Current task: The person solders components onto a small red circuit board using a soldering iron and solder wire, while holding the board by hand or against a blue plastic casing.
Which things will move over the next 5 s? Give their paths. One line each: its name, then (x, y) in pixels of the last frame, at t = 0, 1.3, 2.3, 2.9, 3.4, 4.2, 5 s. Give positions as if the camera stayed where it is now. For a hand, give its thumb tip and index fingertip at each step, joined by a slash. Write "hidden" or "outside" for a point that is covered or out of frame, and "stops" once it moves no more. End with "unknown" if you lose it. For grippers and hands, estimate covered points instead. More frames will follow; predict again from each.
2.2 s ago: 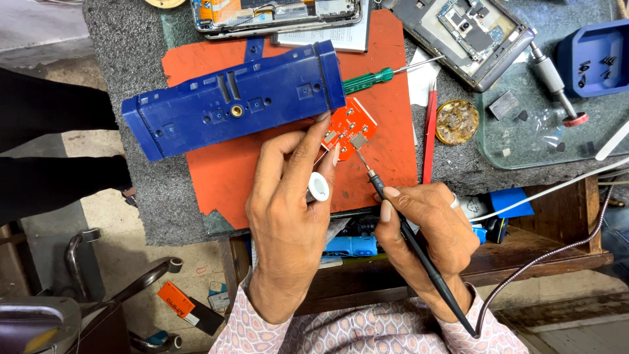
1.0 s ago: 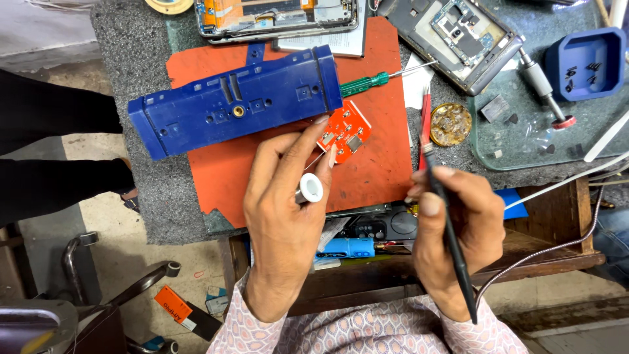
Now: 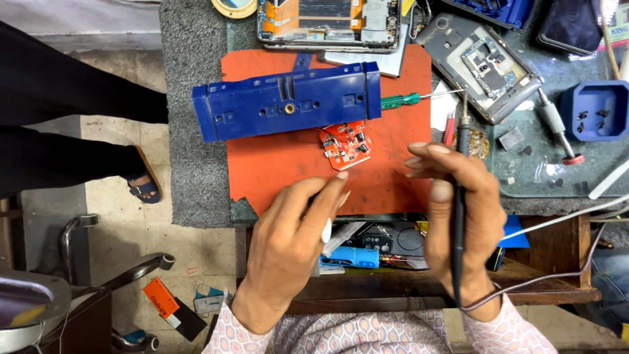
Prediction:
black soldering iron: (459, 202) (435, 97) (451, 147) (456, 243) (472, 226) (559, 228) (534, 245)
white solder wire spool: (325, 231) (302, 186) (302, 186) (302, 186) (302, 186) (280, 197) (465, 242)
small red circuit board: (345, 146) (345, 146) (329, 173) (336, 174) (350, 178) stops
long blue plastic casing with brass insert: (287, 101) (287, 99) (297, 114) stops
left hand: (337, 206)/(340, 176) (326, 203)/(270, 178) (345, 193)/(306, 165) (339, 200)/(311, 152) (339, 205)/(323, 161) (297, 204)/(283, 181) (454, 234)/(455, 219)
right hand: (437, 178)/(442, 152) (373, 124)/(398, 65) (394, 144)/(426, 90) (427, 221)/(408, 205) (414, 209)/(416, 200) (539, 218)/(537, 200) (477, 223)/(506, 216)

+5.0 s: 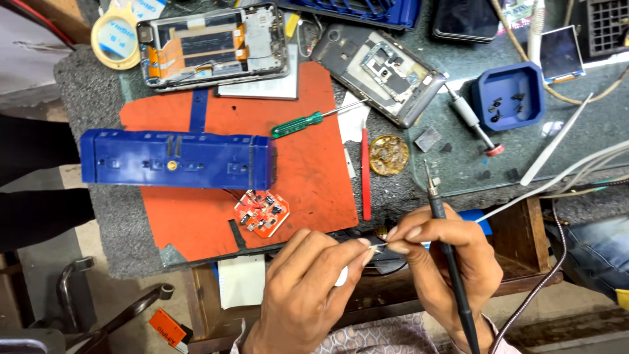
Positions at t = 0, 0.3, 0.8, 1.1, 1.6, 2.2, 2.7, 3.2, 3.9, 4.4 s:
black soldering iron: (450, 258) (476, 217) (451, 194) (447, 194) (446, 197) (458, 205) (387, 280) (373, 271) (353, 277) (351, 277)
white solder wire spool: (340, 276) (362, 220) (389, 159) (392, 157) (392, 158) (317, 239) (170, 244) (187, 236) stops
left hand: (366, 256)/(359, 242) (382, 206)/(376, 193) (394, 151)/(385, 141) (394, 149)/(386, 138) (397, 150)/(390, 141) (343, 219)/(335, 208) (224, 236)/(224, 225) (235, 243)/(238, 223) stops
right hand: (399, 238)/(419, 230) (427, 187)/(454, 174) (395, 181)/(436, 152) (394, 180)/(434, 151) (395, 180)/(431, 152) (421, 177)/(440, 155) (353, 270)/(344, 241) (312, 256)/(320, 241) (289, 248)/(303, 242) (288, 247)/(300, 241)

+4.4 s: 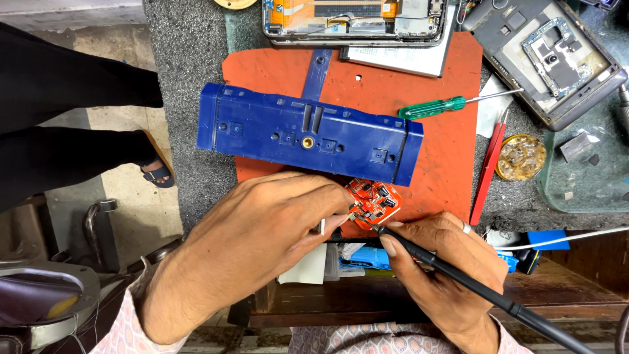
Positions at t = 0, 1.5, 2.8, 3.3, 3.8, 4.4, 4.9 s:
left hand: (341, 233)/(351, 204) (350, 231)/(331, 189) stops
right hand: (384, 236)/(403, 232) (388, 234)/(407, 233) (385, 233)/(403, 230) (390, 232)/(407, 228) (387, 234)/(403, 231) (386, 238)/(398, 223) (385, 241)/(395, 222)

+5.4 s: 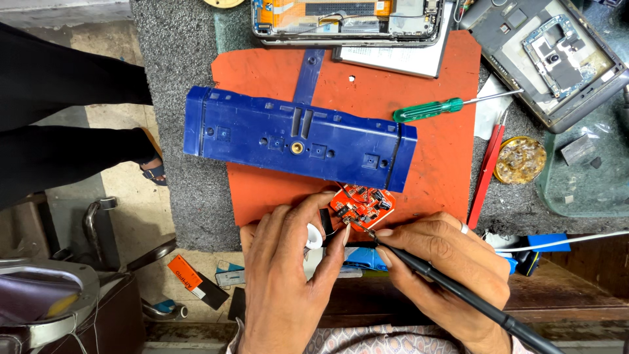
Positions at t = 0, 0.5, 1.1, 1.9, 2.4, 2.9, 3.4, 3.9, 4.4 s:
black soldering iron: (458, 289) (452, 287) (442, 292) (438, 290) (437, 289) (437, 289) (436, 289) (435, 289) (429, 291)
right hand: (381, 244)/(392, 229) (379, 250)/(391, 230) (379, 252)/(397, 237) (374, 254)/(390, 235) stops

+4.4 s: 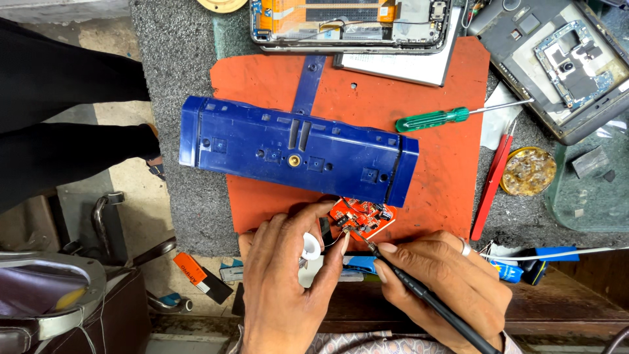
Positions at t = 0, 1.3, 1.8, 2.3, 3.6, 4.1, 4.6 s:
black soldering iron: (432, 301) (435, 297) (435, 298) (435, 298) (426, 291) (418, 292) (416, 291)

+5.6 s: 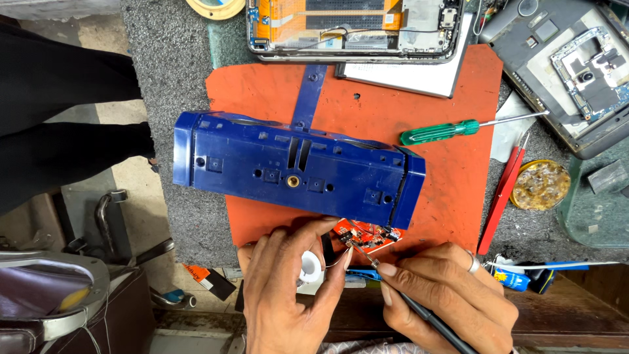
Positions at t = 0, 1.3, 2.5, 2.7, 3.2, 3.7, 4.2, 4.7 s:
black soldering iron: (418, 309) (416, 311) outside outside hidden hidden hidden hidden
white solder wire spool: (309, 266) (309, 267) (417, 331) (536, 255) outside (622, 107) (613, 89) (613, 89)
small red circuit board: (367, 233) (366, 234) (438, 280) stops
left hand: (344, 262)/(330, 220) (345, 260)/(331, 221) outside/(478, 312) (574, 320)/outside outside outside (403, 260)/(420, 250) (387, 242)/(403, 233)
right hand: (377, 275)/(392, 260) (377, 277)/(391, 261) outside outside unknown

